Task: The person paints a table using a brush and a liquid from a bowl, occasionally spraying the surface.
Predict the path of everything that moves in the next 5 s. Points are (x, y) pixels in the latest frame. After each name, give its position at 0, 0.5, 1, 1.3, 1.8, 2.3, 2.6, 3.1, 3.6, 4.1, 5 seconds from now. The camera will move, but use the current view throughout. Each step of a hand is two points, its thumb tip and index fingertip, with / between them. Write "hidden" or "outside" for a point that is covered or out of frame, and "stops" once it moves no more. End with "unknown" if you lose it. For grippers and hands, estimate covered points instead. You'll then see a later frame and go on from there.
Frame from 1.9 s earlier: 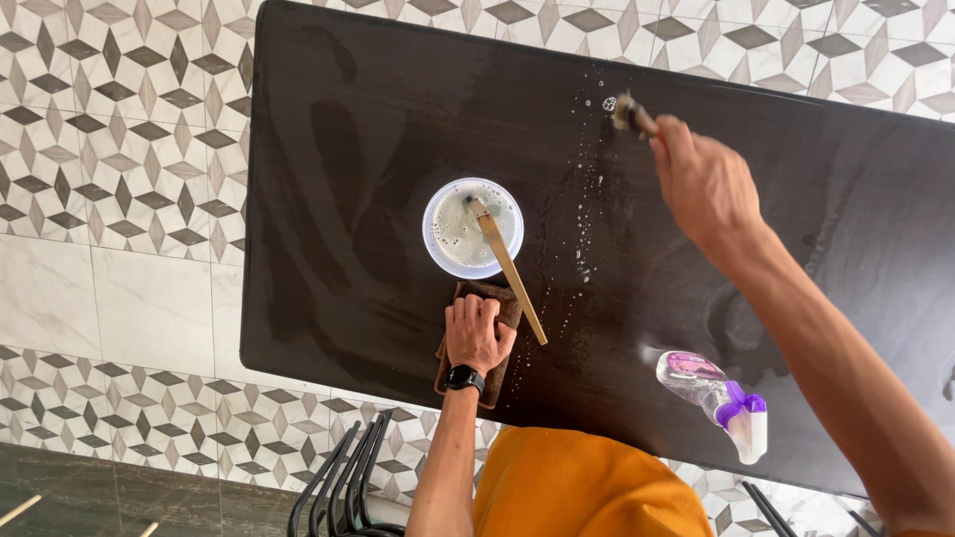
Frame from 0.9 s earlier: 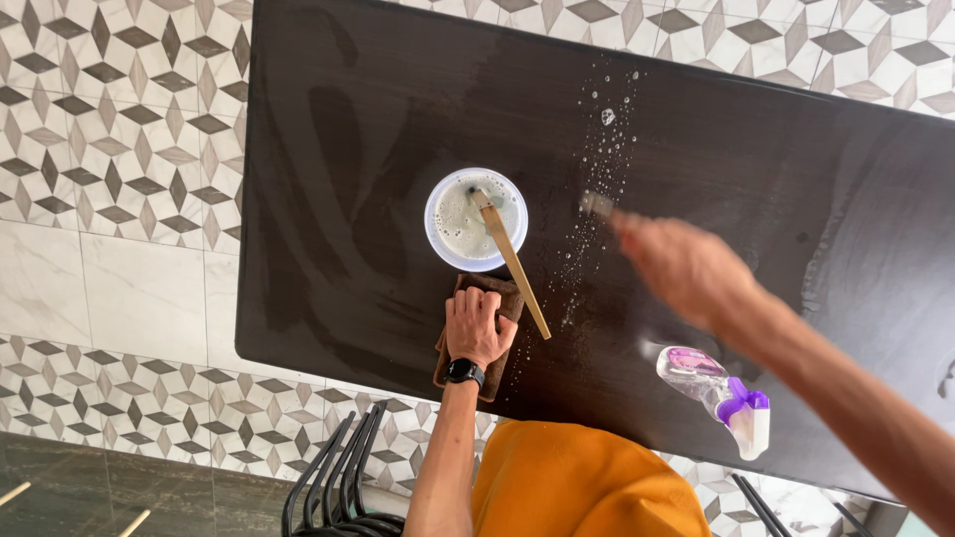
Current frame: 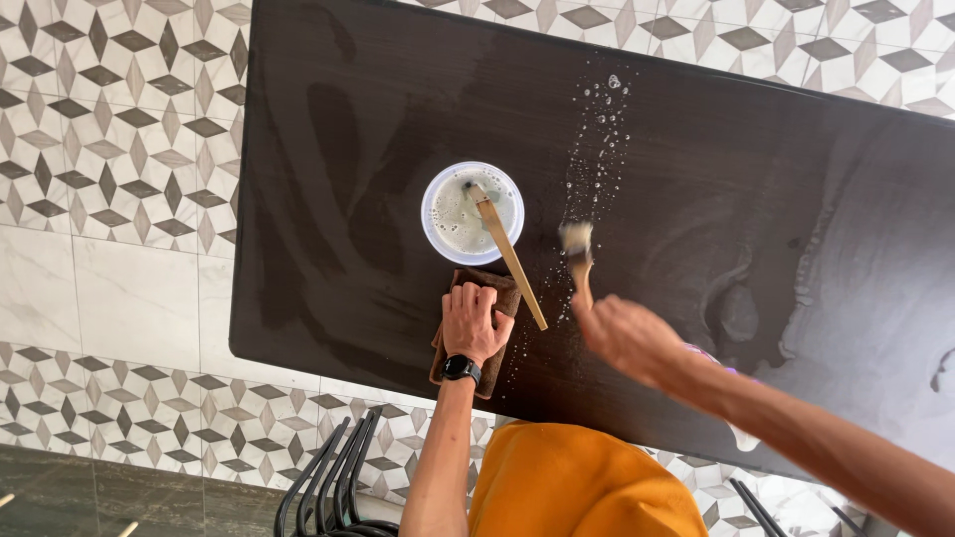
paintbrush with red-tipped wooden handle: (580, 268) (584, 261) (635, 95) (614, 122) (583, 231) (544, 370) (529, 446) (549, 431) (557, 421) (541, 421) (550, 415)
left hand: (497, 310)/(489, 301) (496, 310)/(488, 303) (495, 314)/(487, 307) (495, 314)/(487, 308) (496, 313)/(488, 306) (499, 312)/(491, 310) (504, 311)/(498, 306) (481, 355)/(481, 319) (477, 361)/(489, 323) (471, 350)/(490, 323) (477, 341)/(485, 311)
right hand: (596, 326)/(585, 301) (603, 295)/(592, 267) (633, 139)/(634, 98) (605, 172)/(605, 136) (578, 284)/(577, 255) (554, 428)/(544, 403) (544, 496)/(532, 472) (567, 451)/(571, 431) (571, 448)/(565, 452) (552, 451)/(544, 454) (553, 446)/(543, 452)

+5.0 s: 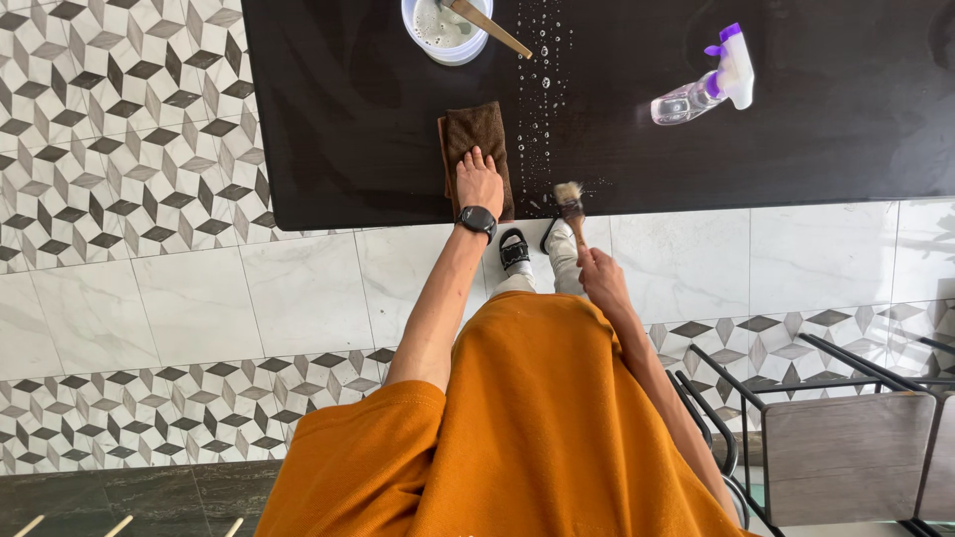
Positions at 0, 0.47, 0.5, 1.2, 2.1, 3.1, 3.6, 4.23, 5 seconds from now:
paintbrush with red-tipped wooden handle: (576, 222) (609, 198) (597, 199) (570, 193) (613, 183) (593, 141) (616, 154) (601, 145) (549, 119)
left hand: (489, 181)/(487, 152) (487, 185)/(490, 151) (487, 184)/(491, 150) (484, 185)/(487, 151) (473, 170)/(480, 148) stops
right hand: (586, 248)/(582, 267) (609, 227)/(600, 246) (600, 225)/(592, 245) (579, 221)/(575, 241) (631, 202)/(632, 227) (602, 164)/(603, 187) (631, 172)/(636, 197) (624, 160)/(626, 161) (572, 138)/(569, 128)

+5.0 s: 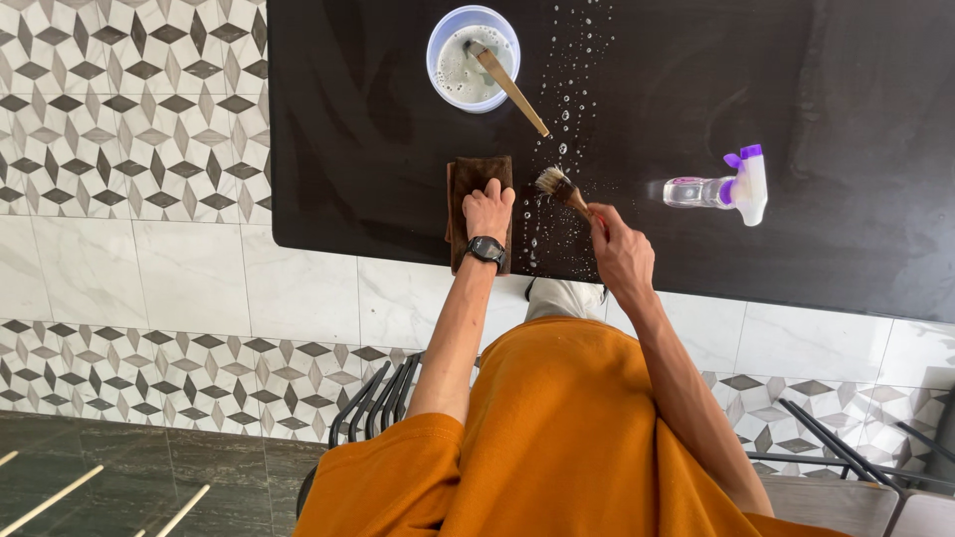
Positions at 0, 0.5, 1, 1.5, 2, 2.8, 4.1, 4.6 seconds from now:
paintbrush with red-tipped wooden handle: (575, 200) (578, 244) (579, 270) (588, 249) (613, 236) (596, 262) (646, 234) (639, 236)
right hand: (594, 223)/(593, 212) (605, 256)/(602, 251) (604, 288)/(603, 276) (610, 272)/(609, 265) (616, 264)/(622, 253) (618, 277)/(621, 269) (654, 261)/(661, 249) (648, 266)/(654, 255)

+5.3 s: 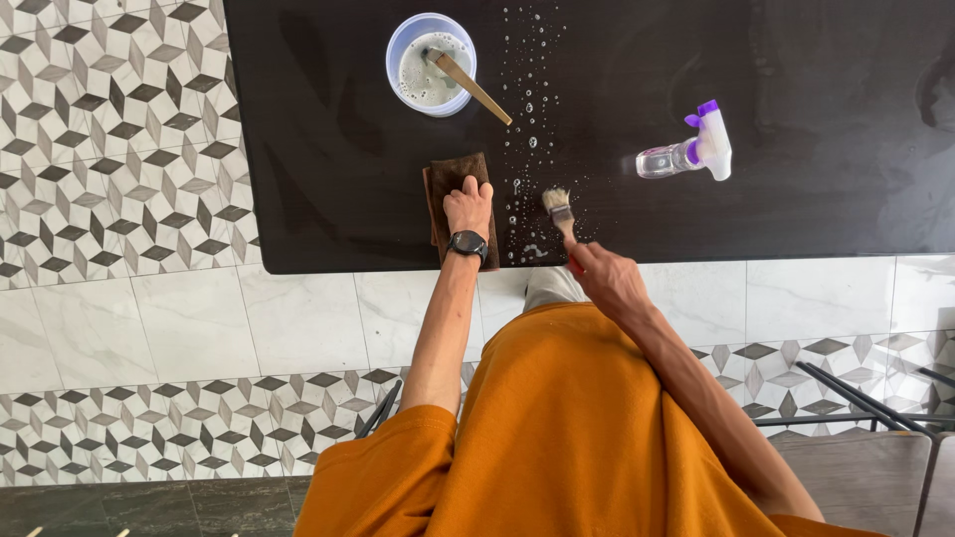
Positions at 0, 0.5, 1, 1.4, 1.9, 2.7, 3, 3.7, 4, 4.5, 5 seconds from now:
paintbrush with red-tipped wooden handle: (566, 225) (560, 219) (569, 216) (591, 210) (596, 217) (583, 215) (621, 223) (618, 234) (567, 223) (596, 218) (598, 254)
left hand: (471, 224)/(477, 197) (472, 225)/(477, 197) (468, 230)/(475, 199) (469, 227)/(476, 198) (471, 225)/(479, 194) (471, 226)/(480, 193) (471, 224)/(483, 192) (476, 247)/(482, 197) stops
right hand: (568, 263)/(569, 242) (562, 257)/(561, 237) (566, 252)/(572, 238) (588, 242)/(597, 233) (605, 239)/(611, 231) (595, 236)/(601, 235) (630, 239)/(636, 238) (619, 251)/(625, 251) (562, 248)/(572, 249) (578, 240)/(587, 242) (585, 279)/(597, 277)

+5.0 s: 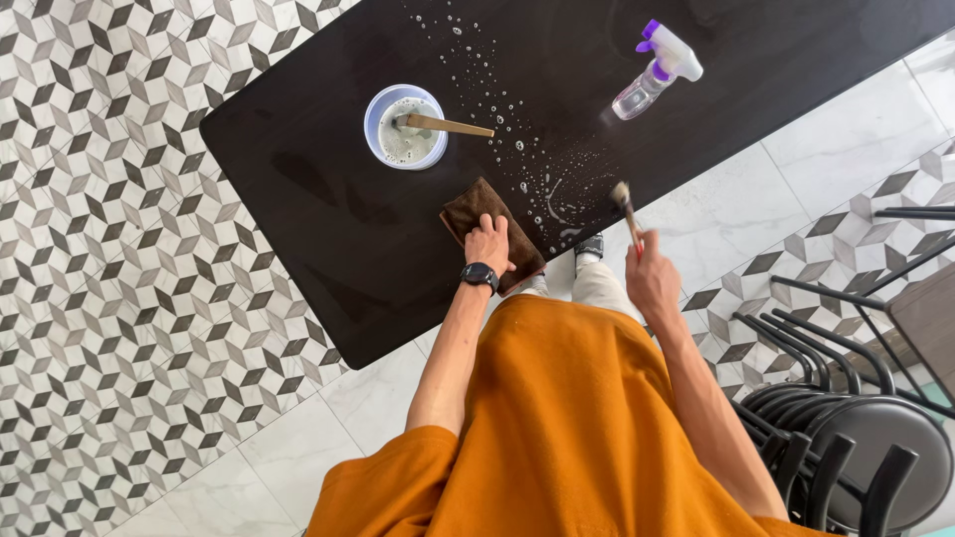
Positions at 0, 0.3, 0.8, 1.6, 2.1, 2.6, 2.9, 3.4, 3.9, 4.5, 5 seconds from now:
paintbrush with red-tipped wooden handle: (630, 218) (583, 212) (630, 206) (597, 233) (603, 185) (624, 192) (567, 132) (601, 186) (601, 175) (576, 130) (591, 103)
left hand: (513, 264)/(497, 226) (511, 266)/(496, 227) (512, 266)/(497, 228) (517, 264)/(502, 227) (519, 266)/(504, 230) (524, 255)/(514, 221) (523, 231)/(519, 212) (540, 221)/(525, 195) (539, 204)/(536, 184) stops
right hand: (629, 246)/(639, 239) (592, 239)/(599, 229) (636, 228)/(644, 220) (618, 252)/(622, 247) (613, 204)/(620, 201) (646, 202)/(649, 198) (591, 154)/(595, 146) (625, 183)/(625, 173) (627, 173)/(629, 165) (599, 135)/(602, 126) (618, 110)/(613, 98)

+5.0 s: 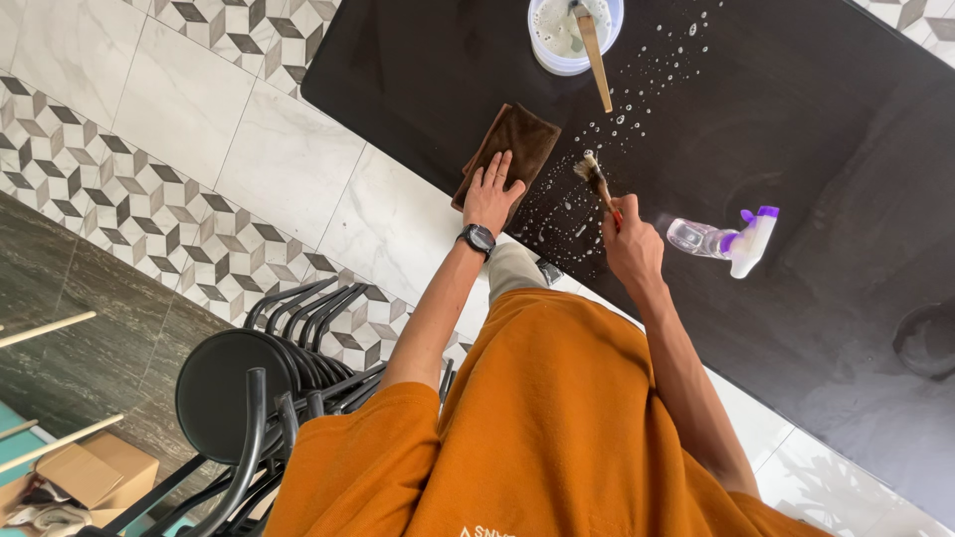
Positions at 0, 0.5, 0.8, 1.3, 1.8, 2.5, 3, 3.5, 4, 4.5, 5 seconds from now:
paintbrush with red-tipped wooden handle: (601, 189) (588, 225) (596, 224) (615, 222) (606, 240) (592, 267) (578, 280) (603, 223) (603, 256) (620, 249) (593, 297)
right hand: (606, 218)/(614, 207) (602, 246)/(608, 237) (605, 253)/(611, 243) (627, 246)/(631, 243) (624, 258)/(627, 257) (616, 281)/(612, 282) (590, 302)/(587, 304) (595, 245)/(594, 251) (596, 282)/(585, 288) (608, 275)/(596, 276) (585, 327)/(567, 327)

